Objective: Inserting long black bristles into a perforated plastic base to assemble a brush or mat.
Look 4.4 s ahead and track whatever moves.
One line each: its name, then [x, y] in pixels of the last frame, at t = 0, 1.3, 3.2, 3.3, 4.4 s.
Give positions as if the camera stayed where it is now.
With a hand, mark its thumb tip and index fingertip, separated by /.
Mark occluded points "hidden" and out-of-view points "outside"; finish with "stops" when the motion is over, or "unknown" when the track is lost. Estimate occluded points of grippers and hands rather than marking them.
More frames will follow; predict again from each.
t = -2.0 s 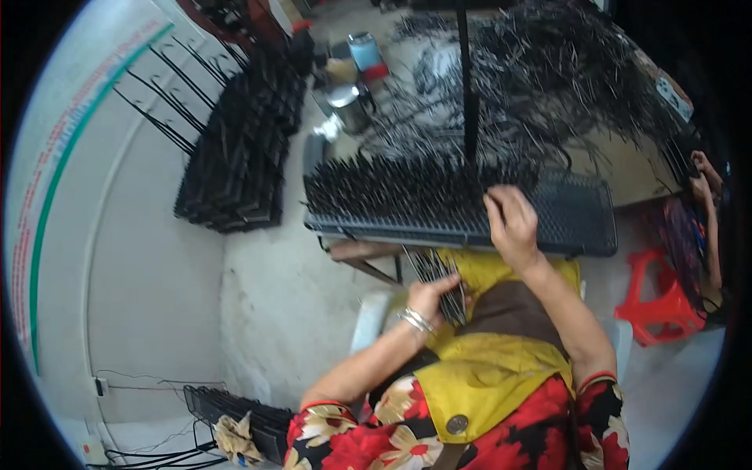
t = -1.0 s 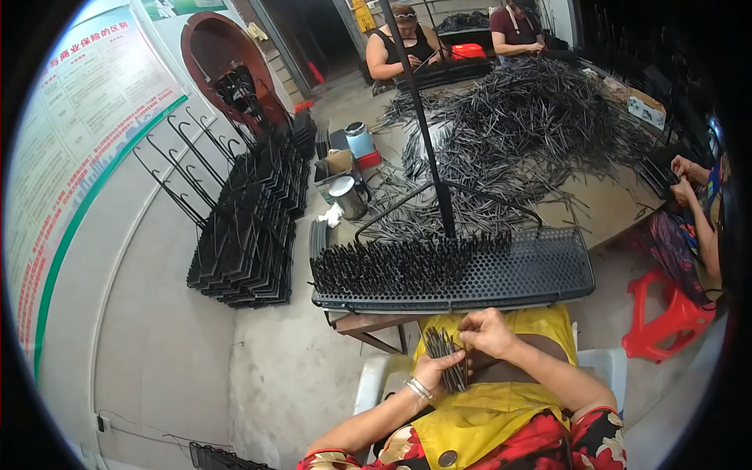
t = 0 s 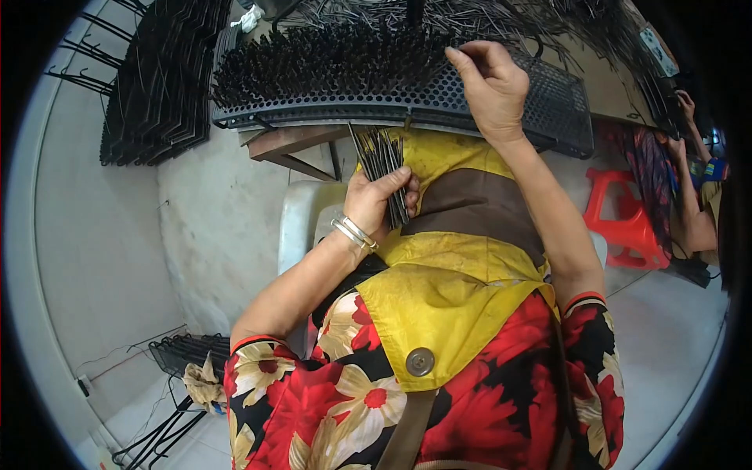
left hand: [406, 169]/[407, 175] [396, 165]/[400, 156] [412, 171]/[409, 162] stops
right hand: [452, 51]/[460, 49] [423, 60]/[429, 46] [412, 67]/[405, 59] [412, 64]/[406, 57] [406, 91]/[418, 82]

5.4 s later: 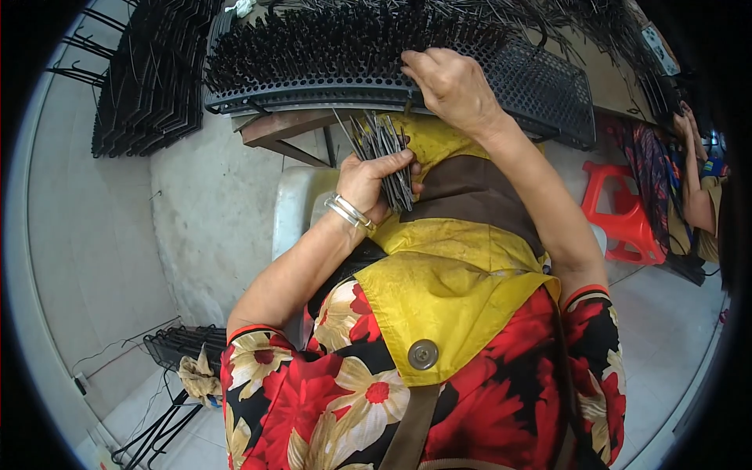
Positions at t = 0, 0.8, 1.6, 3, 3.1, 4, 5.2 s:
bundle of long black bristles: [387, 160] [417, 195] [413, 161] stops
left hand: [407, 153]/[408, 145] [435, 202]/[438, 194] [434, 158]/[437, 155] [428, 155]/[426, 147] [429, 156]/[426, 147] [422, 150]/[424, 142] [425, 150]/[426, 142]
right hand: [415, 69]/[410, 52] [501, 26]/[509, 22] [437, 83]/[445, 70] [471, 13]/[480, 11] [456, 20]/[463, 15] [480, 17]/[485, 12] [480, 26]/[488, 18]

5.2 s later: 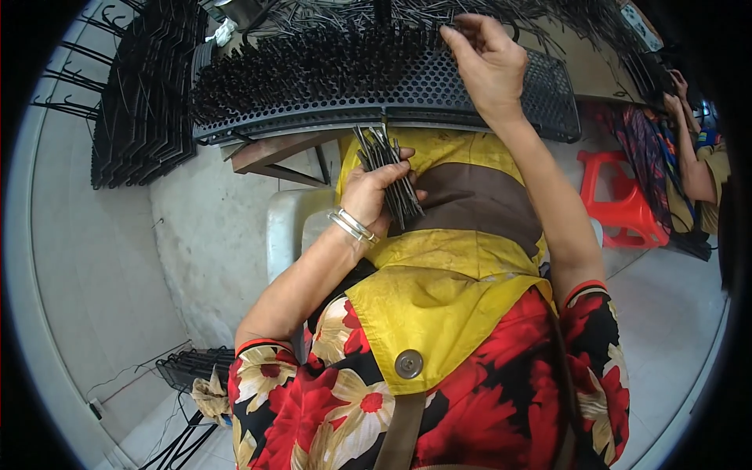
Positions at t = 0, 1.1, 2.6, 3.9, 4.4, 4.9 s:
bundle of long black bristles: [391, 174] [385, 169] [409, 196] [396, 181] [393, 179] [391, 176]
left hand: [404, 163]/[406, 154] [396, 157]/[402, 156] [430, 194]/[432, 191] [418, 175]/[414, 166] [412, 174]/[415, 164] [415, 171]/[406, 160]
right hand: [444, 32]/[451, 22] [420, 115]/[421, 107] [434, 171]/[432, 158] [421, 135]/[420, 124] [458, 22]/[465, 15] [428, 31]/[420, 21]

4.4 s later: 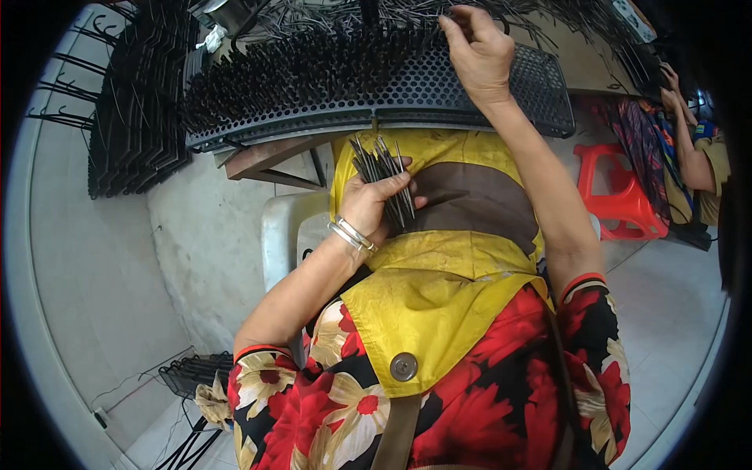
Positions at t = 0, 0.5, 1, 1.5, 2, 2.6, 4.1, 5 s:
left hand: [405, 175]/[408, 164] [409, 172]/[399, 161] [402, 169]/[390, 158] [405, 172]/[393, 161] [412, 176]/[406, 164] [410, 176]/[413, 164] [403, 170]/[408, 164] [401, 165]/[401, 167]
right hand: [447, 20]/[453, 12] [417, 30]/[409, 20] [425, 25]/[425, 18] [418, 47]/[414, 35] [409, 153]/[407, 145] [454, 59]/[460, 44] [428, 27]/[435, 16] [451, 78]/[447, 79]

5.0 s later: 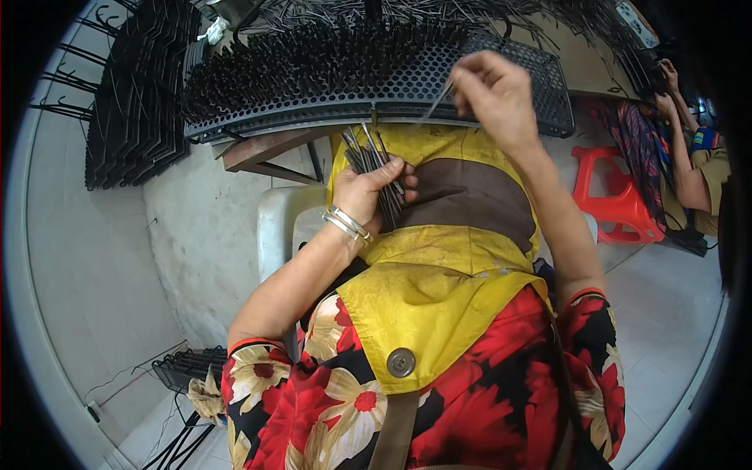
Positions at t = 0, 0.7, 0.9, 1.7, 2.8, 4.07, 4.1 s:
left hand: [401, 160]/[401, 161] [412, 172]/[409, 160] [409, 170]/[404, 159] [400, 163]/[401, 157] [403, 165]/[409, 152] [396, 157]/[398, 154] [397, 157]/[398, 154]
right hand: [455, 74]/[451, 75] [401, 39]/[404, 34] [406, 38]/[408, 32] [441, 65]/[448, 55] [423, 101]/[423, 94] [392, 128]/[392, 117] [394, 128]/[393, 119]

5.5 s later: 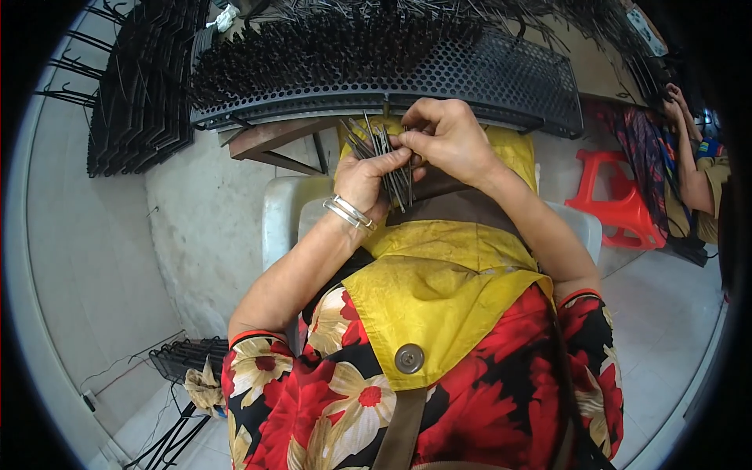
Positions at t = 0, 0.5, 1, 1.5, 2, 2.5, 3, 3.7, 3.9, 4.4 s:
perforated black base tray with hanger: [387, 73] [387, 73] [387, 73] [387, 73] [387, 73] [387, 73] [388, 84] [386, 105] [392, 93] [396, 67]
bundle of long black bristles: [385, 163] [384, 162] [392, 165] [406, 183] [420, 166] [429, 123] [421, 125] [396, 137] [391, 132] [379, 141]
left hand: [402, 150]/[399, 140] [396, 147]/[401, 142] [406, 152]/[413, 147] [421, 174]/[429, 173] [441, 178]/[447, 180] [447, 131]/[451, 136] [442, 134]/[445, 132] [419, 149]/[403, 157] [412, 143]/[395, 153] [391, 145]/[389, 143]
right hand: [401, 132]/[405, 124] [430, 40]/[440, 33] [402, 113]/[407, 105] [479, 85]/[479, 85] [487, 21]/[493, 15] [462, 39]/[458, 32] [547, 69]/[559, 56] [558, 135]/[560, 150] [554, 142]/[552, 152] [540, 141]/[569, 126]

